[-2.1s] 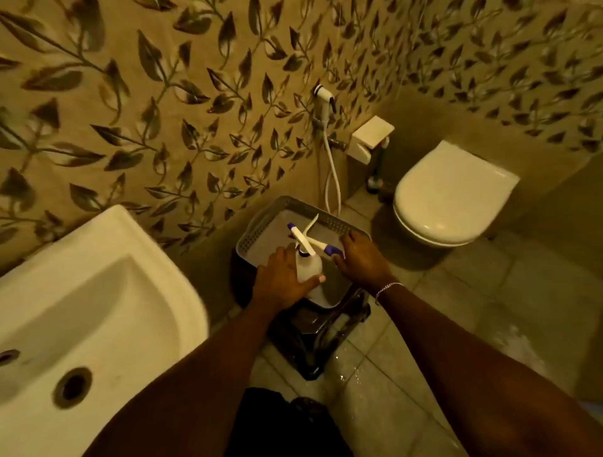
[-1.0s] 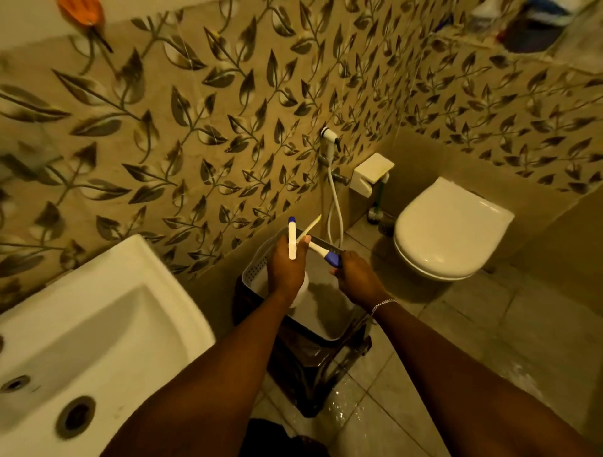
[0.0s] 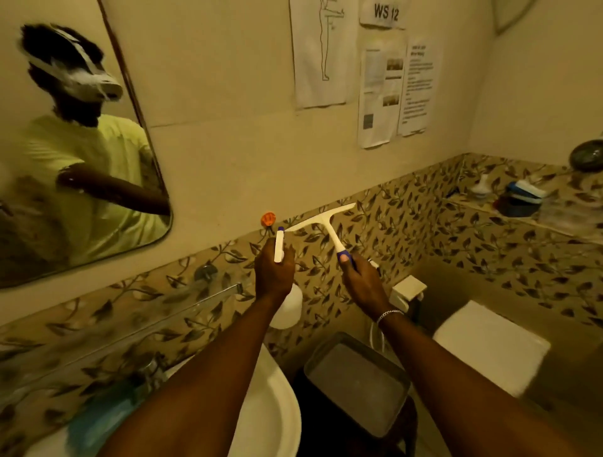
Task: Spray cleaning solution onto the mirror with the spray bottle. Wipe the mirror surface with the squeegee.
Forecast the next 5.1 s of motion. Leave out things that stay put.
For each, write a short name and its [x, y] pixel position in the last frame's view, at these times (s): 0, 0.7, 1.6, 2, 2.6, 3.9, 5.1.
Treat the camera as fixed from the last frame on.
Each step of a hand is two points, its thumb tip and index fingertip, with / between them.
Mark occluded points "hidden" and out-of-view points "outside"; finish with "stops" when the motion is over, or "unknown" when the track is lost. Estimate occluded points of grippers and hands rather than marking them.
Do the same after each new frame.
white spray bottle: [285, 290] [70, 250] outside [3, 337] outside outside [47, 211]
white squeegee with blue grip: [331, 229] [152, 132] outside outside outside outside [116, 13]
left hand: [288, 249]/[285, 245] [56, 180]/[49, 175] outside outside outside outside [25, 115]/[38, 124]
right hand: [342, 256]/[339, 268] [171, 171]/[167, 187] outside/[6, 80] [14, 85]/[19, 97] outside outside [133, 72]/[119, 94]

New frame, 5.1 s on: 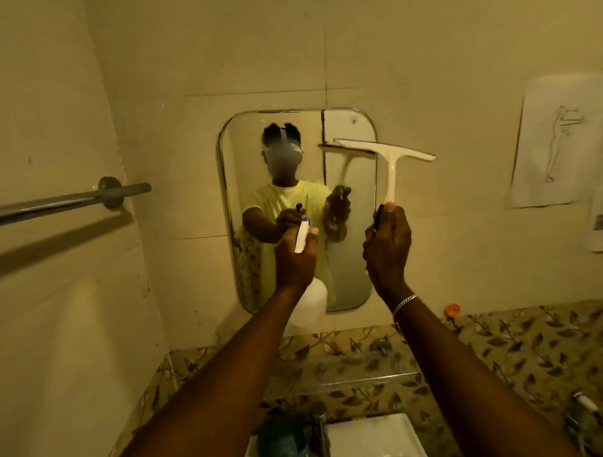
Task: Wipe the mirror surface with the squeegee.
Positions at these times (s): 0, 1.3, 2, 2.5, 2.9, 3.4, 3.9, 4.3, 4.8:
white spray bottle: [307, 287] [338, 393] [293, 388] [292, 377] [277, 388] [281, 391] [289, 384] [285, 379] [285, 386]
white squeegee with blue grip: [391, 171] [392, 165] [306, 139] [303, 158] [314, 297] [334, 274] [354, 129] [349, 128] [354, 214]
left hand: [315, 227]/[314, 229] [336, 323]/[335, 330] [292, 319]/[295, 329] [292, 314]/[294, 321] [276, 323]/[278, 326] [280, 323]/[281, 326] [288, 319]/[291, 325] [282, 315]/[283, 319] [284, 323]/[286, 325]
right hand: [391, 206]/[374, 218] [393, 197]/[375, 208] [311, 153]/[303, 168] [309, 178]/[303, 187] [317, 326]/[309, 337] [338, 302]/[328, 320] [362, 138]/[348, 162] [355, 141]/[341, 162] [357, 235]/[343, 250]

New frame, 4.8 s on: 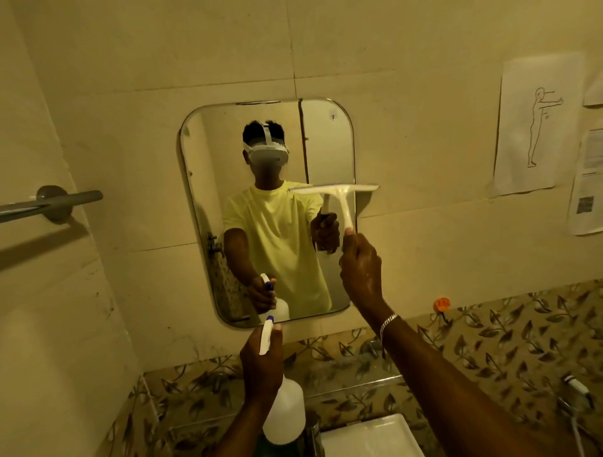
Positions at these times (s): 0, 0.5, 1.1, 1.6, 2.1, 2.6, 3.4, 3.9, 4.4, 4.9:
white spray bottle: [282, 396] [286, 411] [268, 409] [249, 404] [247, 406] [243, 421] [221, 415] [221, 412] [215, 436] [229, 432]
white squeegee with blue grip: [345, 205] [345, 333] [306, 144] [277, 122] [302, 298] [292, 277] [228, 118] [231, 177] [264, 334] [289, 327]
left hand: [277, 327]/[279, 329] [280, 340]/[282, 344] [260, 335]/[261, 335] [245, 331]/[245, 333] [245, 335]/[245, 338] [239, 347]/[242, 355] [216, 343]/[217, 340] [216, 342]/[215, 340] [213, 360]/[211, 364] [228, 357]/[227, 357]
right hand: [350, 228]/[335, 245] [353, 359]/[343, 371] [313, 165]/[299, 185] [284, 141]/[274, 160] [306, 327]/[296, 339] [298, 306]/[286, 323] [234, 134]/[233, 147] [232, 206]/[235, 215] [266, 367]/[258, 375] [296, 360]/[285, 375]

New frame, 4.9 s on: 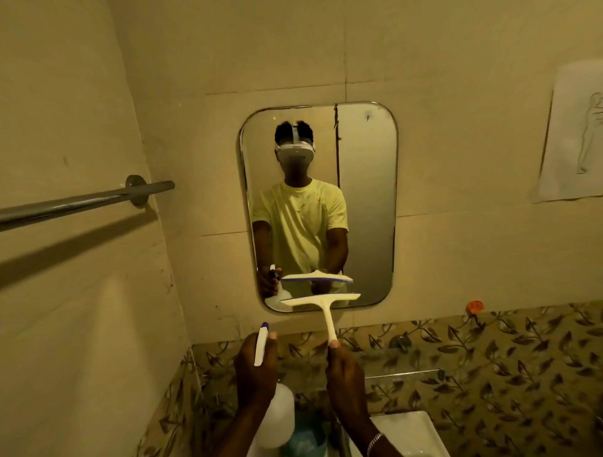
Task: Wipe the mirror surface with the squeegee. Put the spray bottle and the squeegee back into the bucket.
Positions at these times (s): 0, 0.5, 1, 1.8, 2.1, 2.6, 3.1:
white spray bottle: [273, 400] [310, 346] [352, 335] [558, 416] outside outside outside
white squeegee with blue grip: [327, 314] [361, 271] [410, 261] outside outside outside outside
left hand: [272, 335]/[272, 335] [310, 286]/[310, 289] [355, 271]/[352, 273] [573, 353]/[564, 361] outside/[592, 423] outside outside
right hand: [333, 344]/[321, 357] [373, 301]/[361, 315] [423, 293]/[409, 309] outside outside outside outside

